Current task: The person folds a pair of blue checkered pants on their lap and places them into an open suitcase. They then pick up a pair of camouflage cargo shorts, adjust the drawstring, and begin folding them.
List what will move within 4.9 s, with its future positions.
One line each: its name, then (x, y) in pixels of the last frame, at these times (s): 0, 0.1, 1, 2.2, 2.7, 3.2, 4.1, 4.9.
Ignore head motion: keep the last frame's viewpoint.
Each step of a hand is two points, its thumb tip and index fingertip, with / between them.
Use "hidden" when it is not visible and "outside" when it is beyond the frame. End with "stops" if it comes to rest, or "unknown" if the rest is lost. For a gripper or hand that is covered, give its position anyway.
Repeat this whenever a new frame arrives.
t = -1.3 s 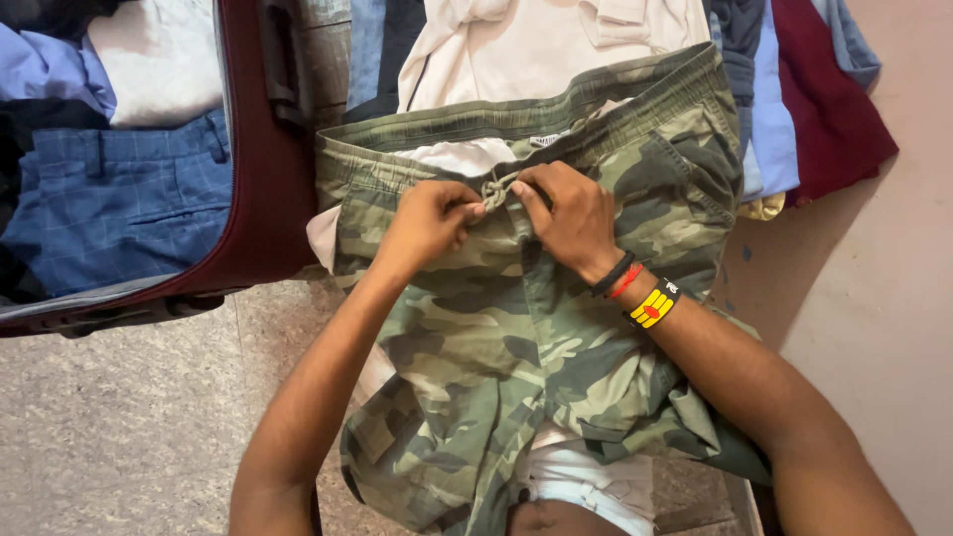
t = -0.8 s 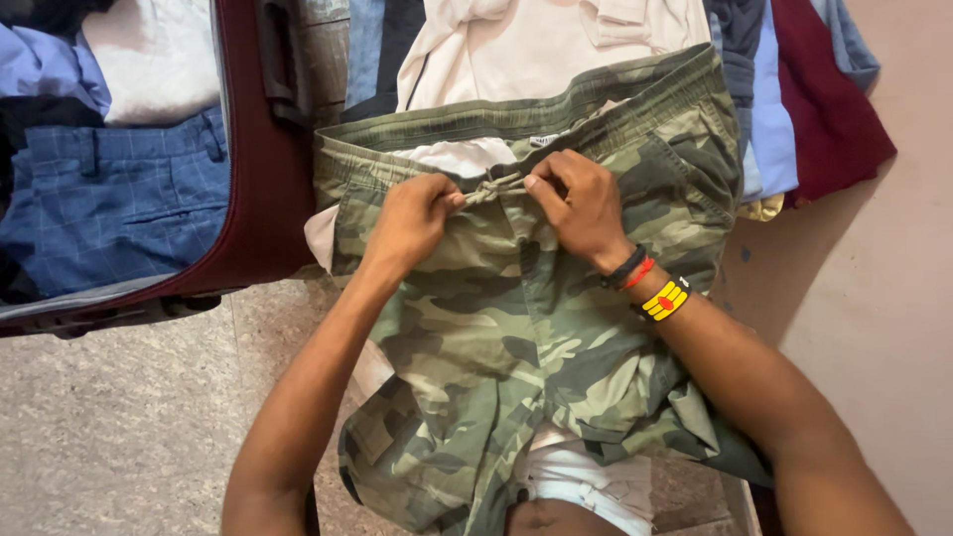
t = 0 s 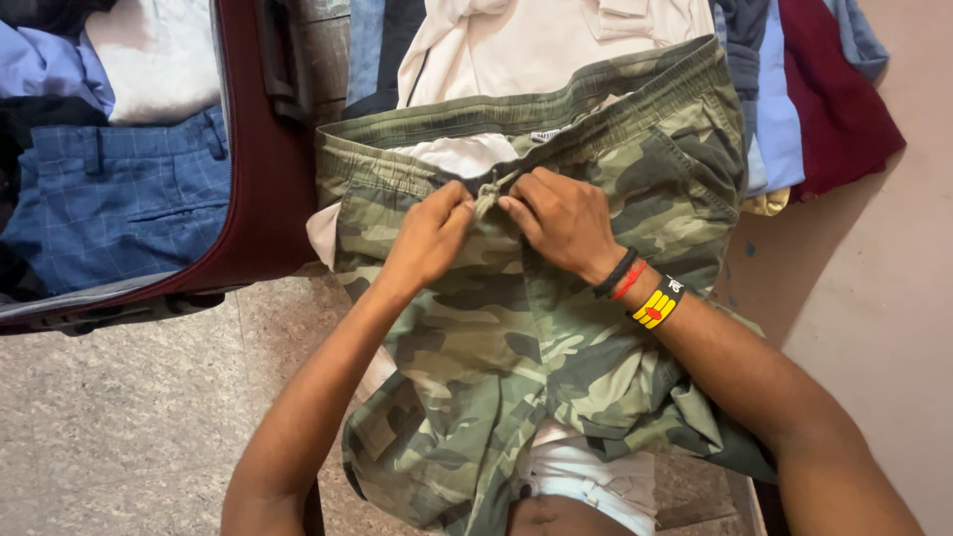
left hand: (472, 204)/(465, 211) (474, 200)/(462, 212) (462, 188)/(453, 197) (461, 197)/(446, 193) (467, 209)/(455, 209) (453, 205)/(449, 199) (432, 188)/(433, 179) (436, 192)/(428, 188)
right hand: (502, 200)/(520, 200) (504, 196)/(520, 198) (526, 192)/(541, 195) (523, 204)/(538, 207) (518, 204)/(538, 222) (509, 225)/(536, 230) (518, 216)/(546, 223) (539, 190)/(548, 194)

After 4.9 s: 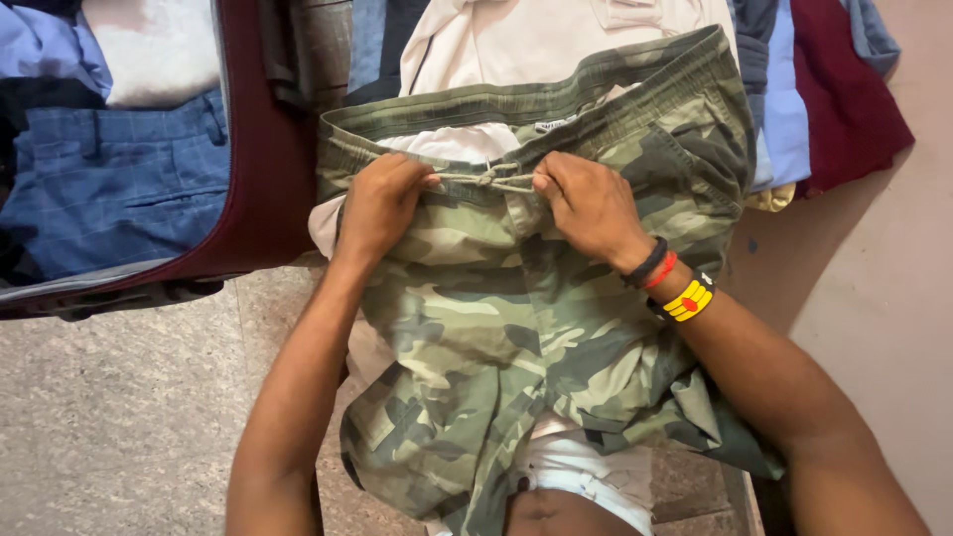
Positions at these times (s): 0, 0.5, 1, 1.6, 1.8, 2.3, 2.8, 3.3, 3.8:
left hand: (435, 179)/(426, 175) (432, 178)/(424, 176) (500, 221)/(490, 221) (475, 205)/(487, 214) (486, 202)/(495, 206) (478, 211)/(491, 214) (494, 216)/(488, 207) (491, 202)/(483, 195) (476, 212)/(482, 184)
right hand: (538, 178)/(548, 182) (543, 178)/(552, 180) (523, 200)/(517, 208) (504, 225)/(503, 208) (502, 228)/(490, 209) (501, 242)/(494, 229) (508, 203)/(505, 177) (508, 198)/(488, 186) (513, 193)/(501, 184)

